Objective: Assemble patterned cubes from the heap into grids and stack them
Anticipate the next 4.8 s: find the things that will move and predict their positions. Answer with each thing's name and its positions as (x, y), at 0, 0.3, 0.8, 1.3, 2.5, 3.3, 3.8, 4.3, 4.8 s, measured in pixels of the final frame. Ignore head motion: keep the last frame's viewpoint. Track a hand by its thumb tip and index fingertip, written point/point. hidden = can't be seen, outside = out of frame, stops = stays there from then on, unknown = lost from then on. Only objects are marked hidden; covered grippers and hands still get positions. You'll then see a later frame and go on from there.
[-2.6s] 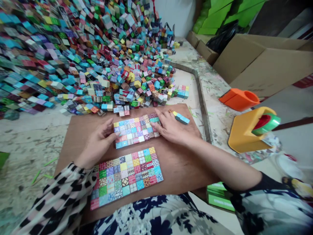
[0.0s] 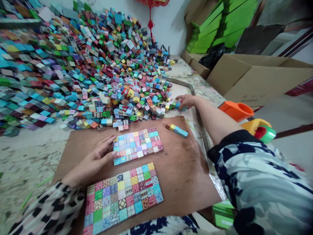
small block of blue, pink and yellow cubes: (179, 104) (191, 102) (179, 154) hidden (181, 153) stops
left hand: (118, 151)/(119, 137) (118, 151)/(118, 137) (117, 149)/(117, 136) (116, 148)/(117, 136) (105, 145)/(109, 135) stops
right hand: (178, 111)/(175, 100) (190, 110)/(186, 97) (183, 163)/(169, 145) (170, 151)/(163, 148) (153, 153)/(147, 153) (143, 158)/(137, 159) (140, 159)/(132, 161) (134, 162)/(127, 162) (128, 166)/(121, 166)

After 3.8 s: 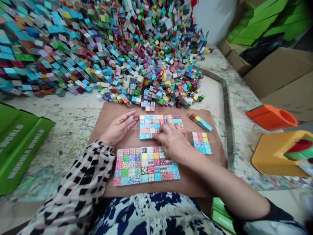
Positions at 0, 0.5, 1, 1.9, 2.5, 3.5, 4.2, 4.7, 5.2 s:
small block of blue, pink and yellow cubes: (202, 143) (202, 143) (202, 143) (200, 141) (208, 145) (215, 145) stops
strip of brown, yellow and blue cubes: (201, 121) (201, 121) (201, 121) (201, 121) (201, 121) (186, 126) stops
right hand: (162, 138)/(154, 138) (157, 139)/(149, 138) (152, 141)/(144, 140) (200, 143)/(200, 130) (202, 143)/(205, 134) (186, 119)/(181, 116) (183, 114)/(188, 108) unknown

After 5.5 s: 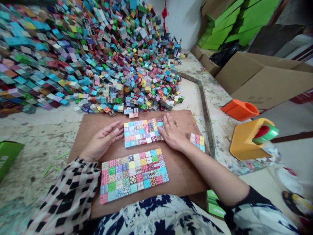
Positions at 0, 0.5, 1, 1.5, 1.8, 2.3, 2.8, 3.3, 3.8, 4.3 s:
left hand: (120, 130)/(121, 123) (118, 130)/(120, 122) (116, 130)/(118, 122) (106, 137)/(108, 129) (106, 138)/(108, 130) stops
right hand: (157, 127)/(163, 117) (161, 122)/(162, 113) (178, 156)/(175, 147) (180, 141)/(174, 138) (177, 140)/(172, 138) (172, 141)/(167, 138) (166, 142)/(159, 139) (161, 144)/(153, 141) (156, 144)/(150, 144) (151, 145)/(144, 144)

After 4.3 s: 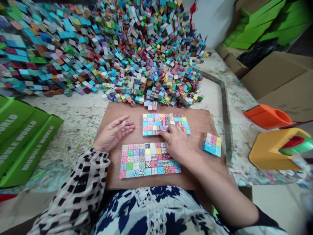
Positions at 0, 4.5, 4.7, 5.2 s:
left hand: (126, 123)/(129, 117) (128, 125)/(129, 118) (126, 149)/(128, 133) (130, 179)/(131, 145)
right hand: (167, 135)/(159, 134) outside (184, 173)/(176, 149) (177, 172)/(168, 141)

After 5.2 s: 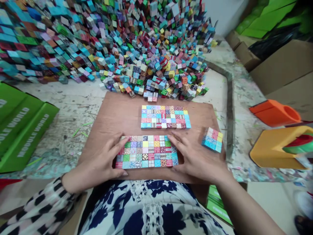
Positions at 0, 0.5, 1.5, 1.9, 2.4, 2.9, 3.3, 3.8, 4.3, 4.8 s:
left hand: (126, 170)/(128, 137) (127, 168)/(130, 137) (134, 169)/(135, 137) (146, 175)/(147, 144) (145, 167)/(147, 145) stops
right hand: (174, 166)/(167, 134) (174, 164)/(166, 137) (173, 166)/(168, 138) (151, 171)/(148, 144) (148, 166)/(146, 143) (148, 167)/(146, 144) (148, 167)/(145, 144) (148, 166)/(145, 145) (148, 166)/(145, 144) (150, 166)/(147, 143)

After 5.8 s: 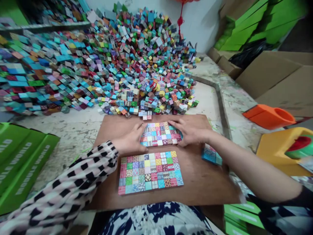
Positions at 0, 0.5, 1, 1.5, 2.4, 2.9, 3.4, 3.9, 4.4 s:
narrow grid of patterned cubes: (161, 134) (160, 141) (151, 173) (151, 172) (151, 172) (151, 172) (154, 172) (152, 171) (149, 162)
left hand: (146, 150)/(147, 124) (142, 158)/(147, 126) (128, 193)/(138, 154) (129, 194)/(138, 156) (129, 188)/(145, 158) (129, 188)/(145, 158) (130, 187)/(145, 159) (128, 188)/(146, 158) (126, 176)/(143, 149)
right hand: (179, 145)/(167, 120) (177, 153)/(167, 124) (174, 184)/(161, 152) (175, 186)/(162, 152) (172, 187)/(156, 154) (173, 187)/(155, 154) (176, 183)/(155, 157) (174, 184)/(155, 155) (173, 171)/(150, 147)

